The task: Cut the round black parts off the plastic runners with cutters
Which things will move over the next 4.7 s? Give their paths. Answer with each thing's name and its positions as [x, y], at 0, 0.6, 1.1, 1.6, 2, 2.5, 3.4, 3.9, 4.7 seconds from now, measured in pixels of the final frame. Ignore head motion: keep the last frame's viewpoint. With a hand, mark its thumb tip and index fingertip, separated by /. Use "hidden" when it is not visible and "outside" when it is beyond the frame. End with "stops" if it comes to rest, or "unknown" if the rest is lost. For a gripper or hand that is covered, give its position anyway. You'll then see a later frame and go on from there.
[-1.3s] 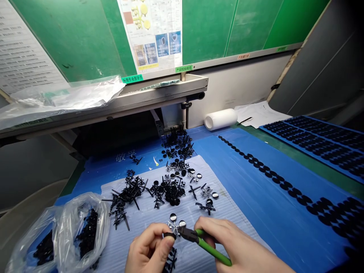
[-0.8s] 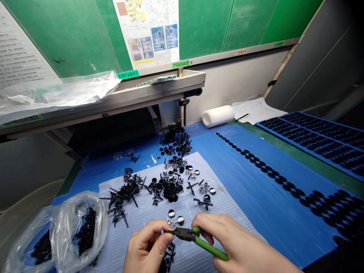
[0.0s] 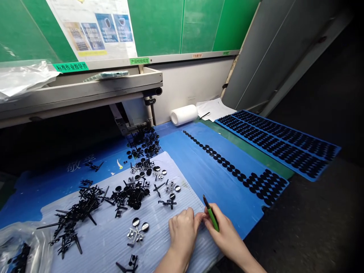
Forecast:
green-handled cutters: [211, 214] [214, 209] [195, 217] [180, 260] [177, 268] outside outside [178, 270] [173, 260]
black plastic runner: [171, 187] [179, 202] [173, 224] [153, 234] [160, 240] [165, 248] [169, 247] [174, 244] [173, 230]
round black disc: [169, 231] [199, 218] stops
round black disc: hidden hidden [173, 242] [140, 258] [147, 266] outside outside outside outside
round black disc: hidden hidden [162, 225] [136, 232] [144, 236] [150, 242] [149, 242] [146, 242] [144, 240]
left hand: [198, 214]/[194, 221] [171, 215]/[178, 209] [152, 238]/[155, 230] [127, 230]/[135, 247] [136, 233]/[142, 253] [142, 234]/[150, 251] [141, 230]/[147, 250] [138, 231]/[142, 256] [135, 239]/[139, 260]
right hand: [205, 217]/[204, 213] [207, 215]/[204, 215] [181, 227]/[184, 220] outside/[171, 266] outside outside/[159, 268] outside/[155, 271] outside/[169, 272] [181, 269]/[163, 255]

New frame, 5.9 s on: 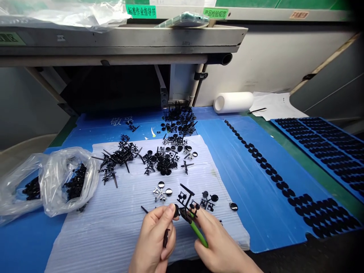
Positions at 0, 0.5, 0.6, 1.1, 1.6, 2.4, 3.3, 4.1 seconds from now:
green-handled cutters: [195, 227] [192, 241] [202, 249] [217, 216] [238, 205] [220, 245] [223, 253] [218, 244]
black plastic runner: [188, 200] [234, 206] [252, 174] stops
black plastic runner: [208, 202] [208, 202] [208, 202] [208, 202] [213, 205] [203, 217] [211, 226] [213, 221]
round black disc: [166, 238] [160, 238] [169, 221] hidden hidden [243, 218] stops
round black disc: [175, 211] [164, 213] [171, 198] [194, 195] [213, 192] stops
round black disc: hidden hidden hidden hidden hidden hidden [209, 232] [204, 226]
left hand: [174, 202]/[178, 220] [169, 206]/[168, 222] [181, 195]/[177, 211] [223, 169]/[218, 179] [203, 200]/[207, 197] [197, 189]/[200, 207] [205, 196]/[201, 216] [202, 194]/[196, 212]
right hand: [204, 241]/[190, 226] [212, 260]/[203, 250] [218, 263]/[211, 253] [218, 216]/[216, 210] [227, 208]/[227, 202] [229, 262]/[209, 235] [232, 270]/[204, 242] [226, 254]/[206, 236]

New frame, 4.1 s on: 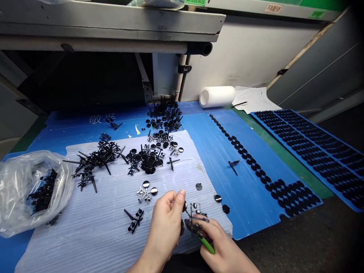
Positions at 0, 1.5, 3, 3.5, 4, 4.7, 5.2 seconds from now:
green-handled cutters: [202, 239] [185, 202] hidden [141, 152] [152, 190] [168, 198] [172, 202]
black plastic runner: [196, 217] [186, 177] [85, 182] [77, 200] stops
black plastic runner: [134, 220] [134, 220] [134, 220] [135, 218] [78, 216] stops
black plastic runner: [146, 192] [146, 192] [146, 192] [146, 192] [144, 194] [148, 209] [160, 232]
round black disc: [184, 206] [168, 196] [197, 192] stops
round black disc: [182, 227] [162, 217] [187, 202] stops
round black disc: hidden hidden hidden hidden hidden [135, 202] [142, 237]
round black disc: hidden hidden hidden hidden hidden [152, 196] [153, 213]
left hand: [184, 191]/[178, 210] [167, 189]/[170, 202] [86, 191]/[88, 182] [132, 222]/[129, 207] [112, 197]/[106, 183] [150, 231]/[155, 224] [150, 198]/[149, 217]
right hand: [209, 248]/[190, 233] [200, 215]/[191, 208] unknown

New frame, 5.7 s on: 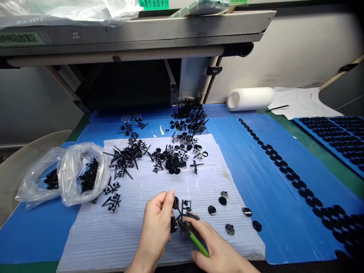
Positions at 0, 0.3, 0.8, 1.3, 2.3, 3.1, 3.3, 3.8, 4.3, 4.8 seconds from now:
green-handled cutters: [196, 239] [199, 242] [198, 225] [197, 217] [134, 191] [216, 170] [220, 159] [131, 166] [206, 185] [187, 217]
black plastic runner: [185, 215] [189, 218] [195, 205] [191, 193] hidden [206, 179] [207, 167] [160, 175] [114, 184] [114, 184]
black plastic runner: hidden hidden hidden hidden hidden [174, 162] [189, 183] [184, 201] [186, 202] [178, 208]
round black disc: [173, 224] [176, 227] [174, 225] [171, 230] [113, 218] [181, 236] stops
round black disc: [176, 202] [179, 205] [179, 199] [179, 200] [113, 194] hidden hidden hidden hidden hidden
round black disc: hidden hidden hidden hidden hidden hidden hidden [187, 214] [176, 208] [177, 210]
left hand: [172, 191]/[171, 209] [177, 193]/[174, 213] [178, 192]/[173, 212] [178, 196]/[175, 215] [115, 192]/[120, 200] [180, 176]/[181, 173] [186, 189]/[189, 187] [178, 211]/[178, 216] [174, 191]/[175, 198] [166, 187]/[168, 201]
right hand: [202, 257]/[183, 235] [206, 258]/[185, 237] [205, 238]/[191, 226] [206, 232]/[188, 208] [150, 199]/[142, 195] [213, 175]/[215, 175] [210, 165]/[213, 164] [144, 174]/[140, 164] [200, 193]/[195, 187] [194, 226]/[180, 207]

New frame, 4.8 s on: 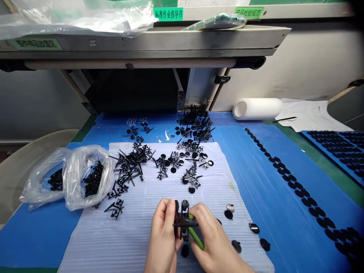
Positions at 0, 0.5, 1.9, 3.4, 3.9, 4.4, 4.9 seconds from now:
green-handled cutters: [193, 231] [199, 231] [195, 229] [150, 208] [202, 176] [216, 202] [206, 241]
black plastic runner: [184, 221] [192, 207] [185, 209] [130, 200] hidden hidden hidden
black plastic runner: [192, 177] [192, 177] [192, 177] [192, 177] [191, 177] [195, 197] [191, 218]
round black disc: [185, 224] [187, 228] [175, 229] hidden hidden hidden hidden
round black disc: hidden hidden hidden hidden hidden [189, 206] [179, 226]
left hand: [174, 199]/[175, 214] [175, 205]/[177, 219] [168, 199]/[175, 210] [131, 197]/[133, 203] [204, 232]/[191, 229] [179, 202]/[185, 205] [174, 192]/[177, 209]
right hand: [200, 242]/[186, 220] [203, 241]/[189, 217] [204, 237]/[192, 229] [167, 218]/[157, 215] [200, 179]/[201, 174] [208, 197]/[207, 195] [211, 250]/[197, 232]

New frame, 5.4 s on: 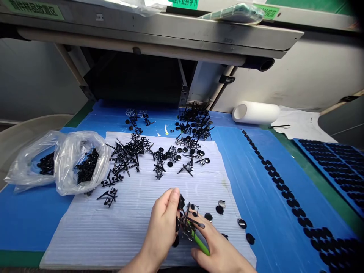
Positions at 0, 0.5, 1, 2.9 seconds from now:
green-handled cutters: [198, 241] [197, 237] [192, 220] [189, 165]
black plastic runner: [191, 220] [190, 215] [183, 192] hidden
round black disc: [177, 224] [177, 223] [163, 224] hidden
left hand: [177, 190]/[177, 208] [176, 190]/[175, 207] [169, 194]/[168, 212] unknown
right hand: [202, 253]/[180, 217] [203, 248]/[180, 226] [200, 231]/[187, 216] [200, 171]/[189, 164]

